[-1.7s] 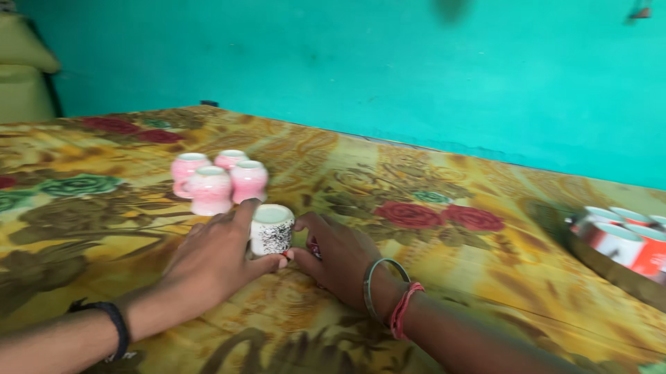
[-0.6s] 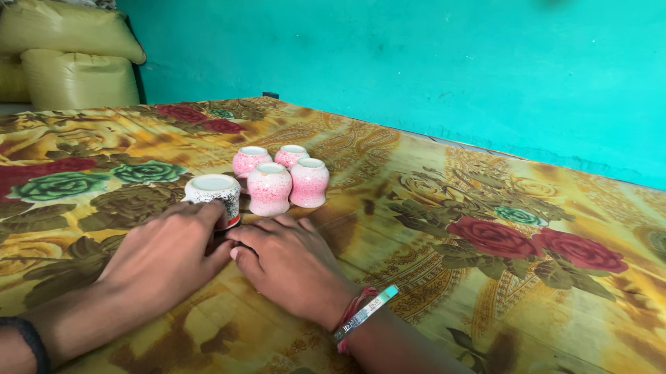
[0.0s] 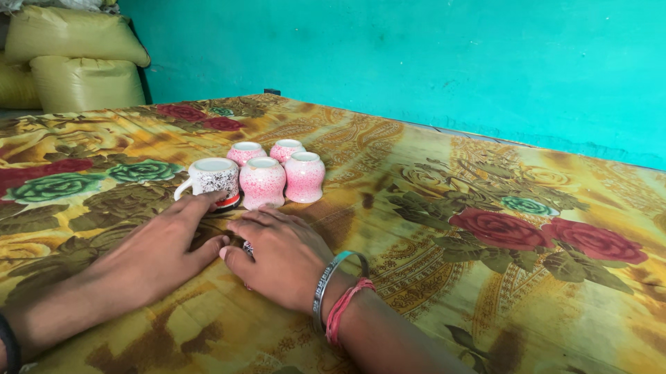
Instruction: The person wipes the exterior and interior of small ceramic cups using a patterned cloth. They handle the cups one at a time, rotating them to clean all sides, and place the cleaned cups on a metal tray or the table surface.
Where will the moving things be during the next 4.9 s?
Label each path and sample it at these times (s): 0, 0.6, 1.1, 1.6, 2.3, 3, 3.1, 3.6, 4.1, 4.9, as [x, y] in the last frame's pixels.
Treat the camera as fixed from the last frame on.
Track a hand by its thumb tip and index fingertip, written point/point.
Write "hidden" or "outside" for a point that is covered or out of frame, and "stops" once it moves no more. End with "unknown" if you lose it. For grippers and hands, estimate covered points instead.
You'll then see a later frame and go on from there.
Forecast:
white mug with black speckles: [213, 182] [208, 178] [202, 180] [208, 179] [220, 197] [220, 197] [220, 197] [220, 197] hidden hidden
red, black and white patterned cloth: [249, 249] [253, 245] [263, 239] [271, 243] [252, 248] [254, 248] [255, 251] [283, 258] [615, 299] outside
left hand: [226, 241]/[222, 189] [231, 238]/[231, 185] [233, 234]/[231, 192] [236, 236]/[230, 192] [231, 238]/[224, 193] [236, 244]/[235, 200] [234, 246]/[238, 209] [230, 266]/[236, 230] [587, 315]/[570, 282] outside
right hand: [231, 252]/[235, 224] [223, 260]/[238, 226] [244, 250]/[251, 215] [275, 220]/[285, 192] [263, 249]/[269, 233] [262, 247]/[266, 229] [261, 251]/[268, 231] [298, 271]/[295, 254] [636, 315]/[611, 289] outside

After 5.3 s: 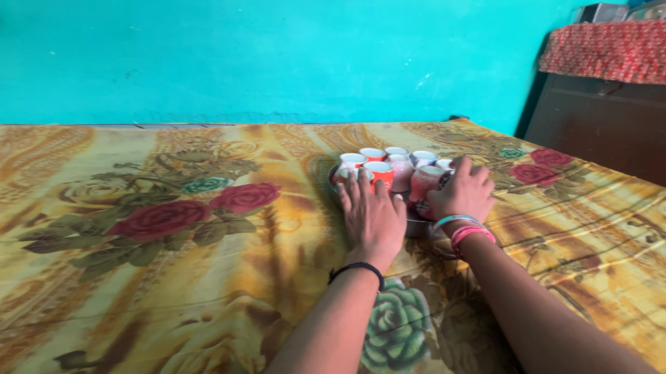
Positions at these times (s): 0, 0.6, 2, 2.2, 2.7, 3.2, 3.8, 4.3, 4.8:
red, black and white patterned cloth: [441, 183] [328, 163] [289, 167] [232, 221] [255, 218] [186, 228] [232, 240] [242, 204] [229, 211]
pink speckled cup: hidden [325, 198] [232, 240] [236, 249] [247, 240] [256, 257] [266, 275] [265, 238] [258, 238]
left hand: [397, 196]/[375, 180] [336, 211]/[307, 153] [224, 236]/[209, 212] [221, 233]/[224, 220] [258, 265]/[230, 219] [258, 271]/[250, 247] [275, 271]/[259, 224] [267, 242]/[246, 211] [258, 249]/[243, 220]
right hand: [435, 197]/[456, 165] [311, 174]/[321, 157] [300, 129]/[299, 140] [231, 196]/[234, 192] [241, 217]/[259, 206] [181, 231]/[188, 211] [239, 250]/[229, 223] [242, 219]/[242, 199] [236, 224]/[231, 204]

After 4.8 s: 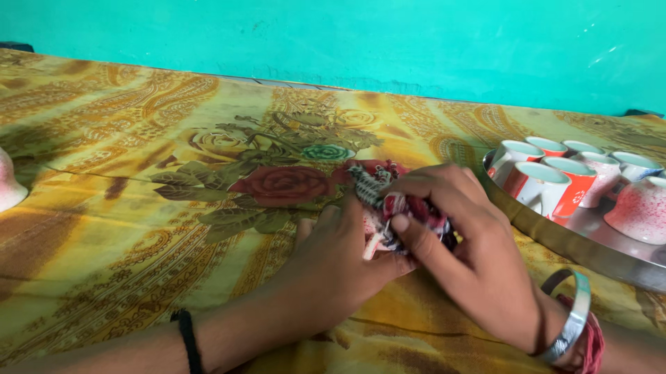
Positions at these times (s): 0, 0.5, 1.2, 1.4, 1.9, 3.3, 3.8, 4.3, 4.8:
red, black and white patterned cloth: [395, 203] [385, 176] [395, 158] [401, 157] [391, 163] [393, 167] [400, 161] [417, 151] [416, 158]
pink speckled cup: [373, 232] [373, 202] [385, 178] [385, 176] [382, 177] [388, 196] [386, 183] [402, 189] [399, 190]
left hand: [414, 261]/[384, 212] [404, 230]/[372, 175] [404, 202]/[370, 156] [409, 202]/[371, 161] [399, 205]/[366, 162] [394, 215]/[385, 168] [406, 207]/[374, 162] [412, 220]/[394, 159] [409, 220]/[390, 156]
right hand: [405, 224]/[399, 193] [398, 190]/[393, 165] [404, 176]/[401, 147] [407, 166]/[408, 142] [398, 178]/[394, 149] [397, 189]/[393, 158] [404, 177]/[408, 156] [415, 155]/[428, 141] [417, 176]/[427, 160]

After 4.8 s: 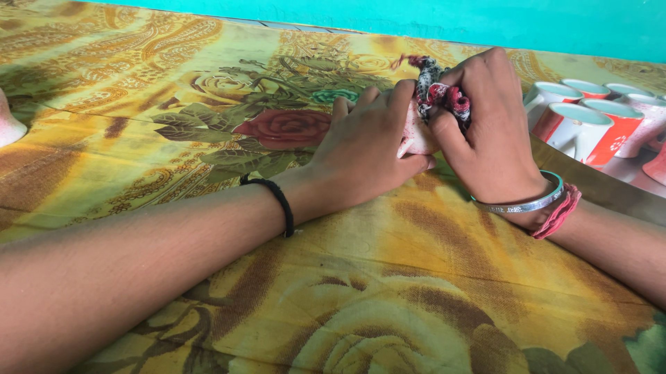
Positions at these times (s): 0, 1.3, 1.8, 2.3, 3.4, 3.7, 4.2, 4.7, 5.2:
red, black and white patterned cloth: [439, 92] [432, 94] [432, 94] [423, 100] [431, 90] [406, 105] [420, 94] [389, 114] [413, 110]
pink speckled cup: [417, 133] [412, 132] [412, 132] [403, 142] [413, 132] [412, 134] [411, 137] [404, 137] [398, 137]
left hand: [427, 168]/[408, 93] [425, 163]/[400, 91] [426, 163]/[399, 92] [420, 161]/[399, 101] [427, 161]/[401, 98] [417, 153]/[405, 125] [425, 160]/[396, 104] [408, 152]/[406, 133] [421, 145]/[400, 127]
right hand: [440, 115]/[453, 94] [432, 113]/[437, 92] [432, 113]/[436, 87] [421, 129]/[422, 96] [432, 97]/[438, 72] [413, 133]/[402, 86] [432, 93]/[428, 66] [405, 145]/[390, 94] [420, 113]/[417, 88]

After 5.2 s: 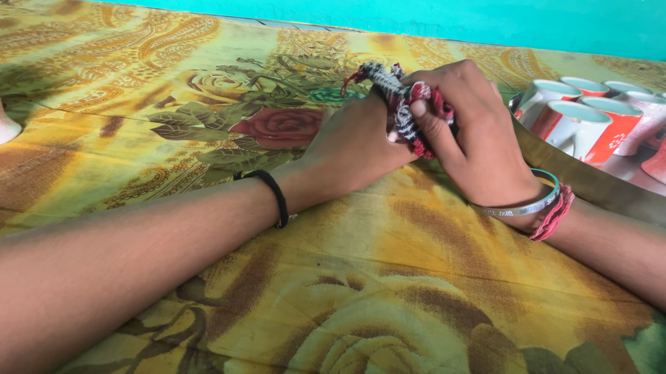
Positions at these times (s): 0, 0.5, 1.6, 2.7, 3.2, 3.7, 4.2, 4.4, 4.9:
red, black and white patterned cloth: [409, 106] [425, 87] hidden hidden hidden hidden hidden hidden hidden
pink speckled cup: [394, 133] [409, 125] hidden hidden hidden hidden hidden hidden hidden
left hand: [417, 142]/[397, 123] [422, 157]/[397, 101] unknown
right hand: [416, 109]/[413, 84] [437, 89]/[446, 77] unknown

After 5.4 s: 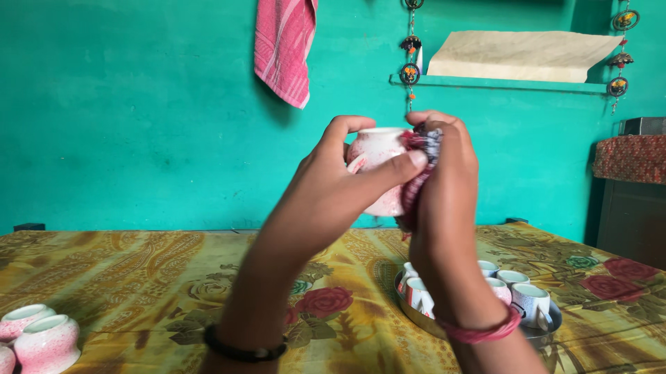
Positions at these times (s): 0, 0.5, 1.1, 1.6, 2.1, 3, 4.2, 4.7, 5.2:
red, black and white patterned cloth: [420, 171] [349, 118] [422, 189] [333, 131] [380, 183] [394, 154] [299, 158] [374, 182] [332, 179]
pink speckled cup: [379, 171] [309, 123] [389, 183] [294, 140] [348, 171] [358, 165] [270, 156] [353, 209] [318, 167]
left hand: [406, 163]/[373, 132] [325, 105]/[312, 112] [381, 122]/[377, 174] [249, 104]/[291, 131] [309, 120]/[333, 142] [323, 125]/[348, 147] [247, 116]/[290, 135] [350, 134]/[375, 162] [307, 116]/[337, 139]
right hand: [446, 124]/[414, 117] [350, 133]/[373, 74] [422, 120]/[392, 128] [328, 151]/[356, 98] [403, 124]/[346, 136] [382, 134]/[383, 128] [304, 164]/[318, 120] [392, 128]/[369, 123] [350, 145]/[337, 135]

